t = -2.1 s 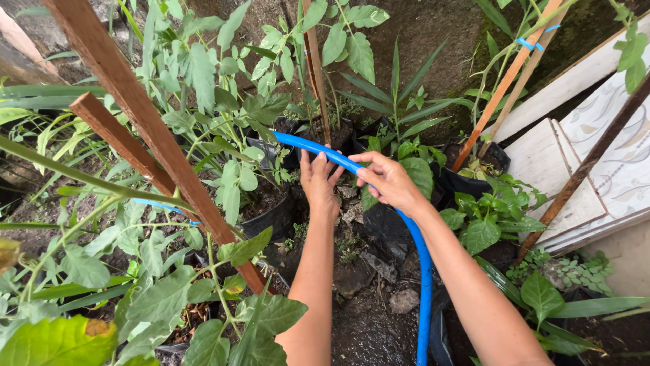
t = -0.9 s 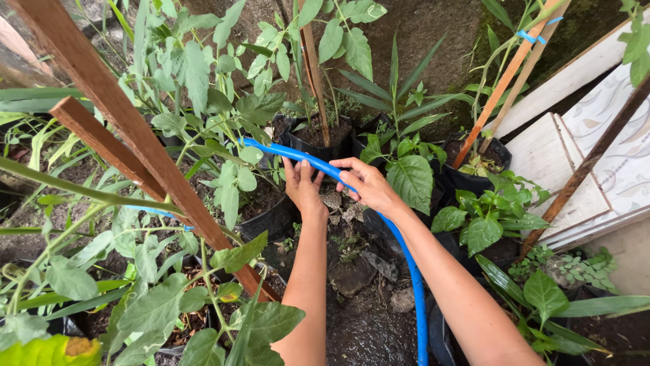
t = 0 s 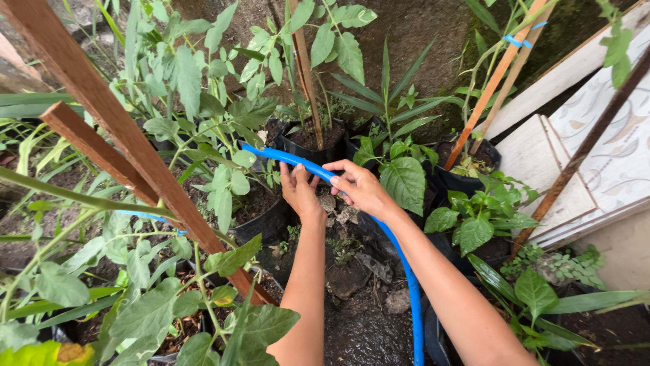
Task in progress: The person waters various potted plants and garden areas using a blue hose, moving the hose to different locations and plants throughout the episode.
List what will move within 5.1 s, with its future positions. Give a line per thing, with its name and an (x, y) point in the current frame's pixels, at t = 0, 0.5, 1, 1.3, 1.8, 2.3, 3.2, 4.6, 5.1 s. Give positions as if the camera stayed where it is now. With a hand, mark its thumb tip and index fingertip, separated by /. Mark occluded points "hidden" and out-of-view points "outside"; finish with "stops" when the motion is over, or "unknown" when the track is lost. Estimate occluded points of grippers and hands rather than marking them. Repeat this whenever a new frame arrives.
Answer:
blue garden hose: (323, 173) (407, 159) (479, 152) (496, 129) (482, 112) (459, 124) (466, 169) (471, 218) (424, 230)
left hand: (300, 167)/(282, 161) (383, 141)/(353, 118) (480, 168)/(475, 131) (491, 159)/(466, 126) (472, 141)/(462, 122) (460, 134)/(448, 135) (454, 128)/(454, 140) (470, 226)/(457, 217) (394, 247)/(384, 237)
right hand: (333, 179)/(325, 169) (423, 183)/(421, 175) (461, 95)/(477, 62) (488, 27)/(483, 43) (483, 35)/(481, 41) (447, 58)/(451, 71) (475, 177)/(464, 184) (483, 235)/(477, 235) (429, 242)/(425, 238)

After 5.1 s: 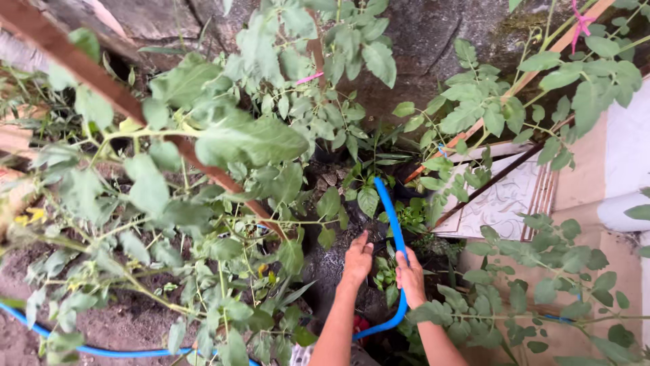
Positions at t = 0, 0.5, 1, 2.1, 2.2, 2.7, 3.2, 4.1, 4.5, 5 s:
blue garden hose: (399, 242) (352, 249) (344, 232) (353, 249) (355, 258) (402, 287) (450, 325) (459, 317) (477, 354) outside
left hand: (369, 245)/(365, 233) (336, 235)/(328, 226) (335, 236)/(326, 227) (348, 265)/(342, 251) (351, 271)/(344, 256) (373, 292)/(366, 276) (406, 318)/(406, 303) (451, 325)/(449, 305) (443, 333)/(439, 308) (431, 324)/(424, 288)
right hand: (398, 254)/(397, 248) (354, 254)/(355, 251) (346, 238)/(347, 236) (358, 257)/(357, 254) (361, 265)/(359, 264) (399, 293)/(403, 290) (449, 330)/(448, 327) (458, 328)/(466, 314) (470, 362)/(479, 351) outside

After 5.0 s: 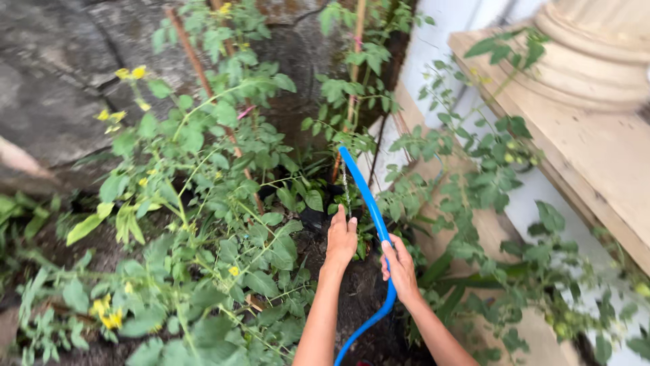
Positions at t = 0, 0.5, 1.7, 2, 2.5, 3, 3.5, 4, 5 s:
blue garden hose: (383, 234) (328, 226) (112, 313) (152, 301) (153, 288) (141, 289) (130, 273) (134, 264) (158, 256)
left hand: (353, 218)/(339, 204) (302, 195)/(270, 166) (20, 304)/(13, 284) (35, 335)/(36, 322) outside/(6, 353) (31, 331)/(41, 317) (95, 286)/(102, 279) (133, 258)/(142, 254) (137, 295)/(151, 307)
right hand: (385, 245)/(381, 238) (339, 242)/(333, 228) (108, 328)/(109, 296) (147, 315)/(152, 290) (150, 299)/(154, 280) (137, 300)/(143, 283) (125, 284)/(134, 266) (115, 278)/(124, 268) (143, 258)/(157, 254)

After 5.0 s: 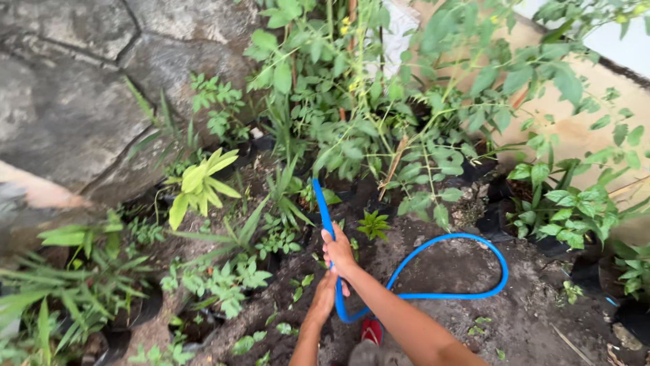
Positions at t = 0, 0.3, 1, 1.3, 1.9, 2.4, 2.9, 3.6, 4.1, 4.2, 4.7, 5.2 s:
blue garden hose: (328, 226) (355, 226) (469, 266) (563, 270) (594, 263) (602, 282) outside outside outside outside outside outside
left hand: (333, 268)/(343, 275) (350, 270)/(356, 280) (442, 321)/(440, 317) (506, 326)/(503, 321) (539, 311)/(533, 311) (535, 321)/(530, 324) outside outside outside outside outside outside
right hand: (323, 231)/(325, 225) (350, 233)/(352, 228) (462, 269)/(466, 263) (555, 270)/(558, 264) (591, 261)/(594, 255) (595, 281)/(598, 275) outside outside outside outside outside outside

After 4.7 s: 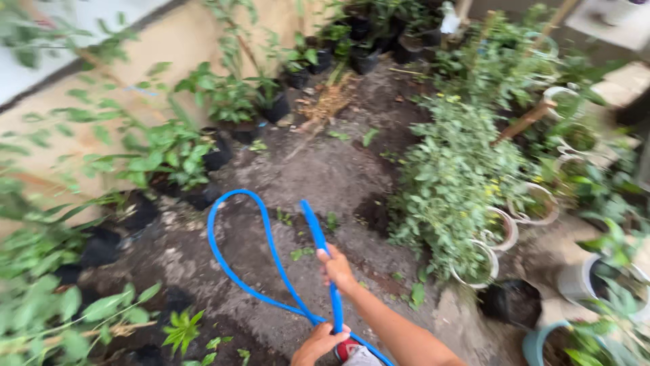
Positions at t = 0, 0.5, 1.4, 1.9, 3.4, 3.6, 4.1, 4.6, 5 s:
blue garden hose: (321, 244) (330, 249) (294, 274) (256, 321) outside outside outside outside (363, 336)
left hand: (347, 334)/(347, 331) (354, 338)/(352, 334) (297, 364)/(292, 350) (311, 343)/(298, 331) outside outside outside outside outside
right hand: (321, 253)/(320, 245) (328, 258)/(328, 249) (298, 286)/(295, 277) (259, 336)/(255, 329) outside outside outside outside (336, 305)/(339, 305)

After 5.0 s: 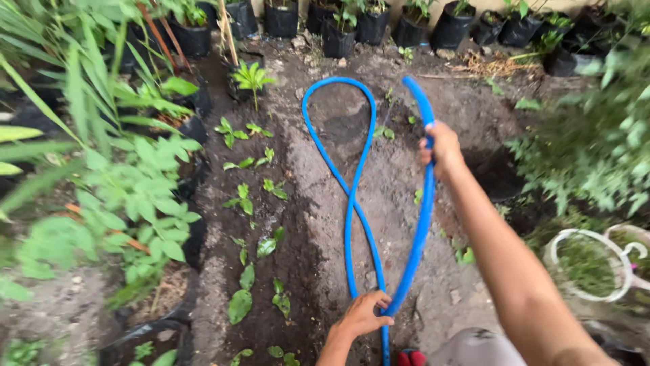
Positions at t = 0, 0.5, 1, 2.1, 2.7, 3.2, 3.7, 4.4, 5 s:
blue garden hose: (429, 183) (463, 205) (469, 220) (468, 221) (458, 205) (503, 217) (512, 252) (457, 231) (445, 240)
left hand: (390, 323)/(388, 302) (355, 274)/(357, 257) (349, 254)/(351, 239) (348, 305)/(344, 303) (385, 240)/(388, 239) (402, 179)/(406, 179) (409, 180)/(419, 175) (448, 180)/(459, 191) (440, 192)/(444, 206)
right hand: (430, 126)/(429, 134) (452, 153)/(451, 159) (457, 174)/(450, 170) (454, 169)/(447, 163) (442, 159)/(434, 156) (510, 227)/(499, 214) (530, 276)/(520, 256) (450, 169)/(446, 179) (431, 190)/(430, 191)

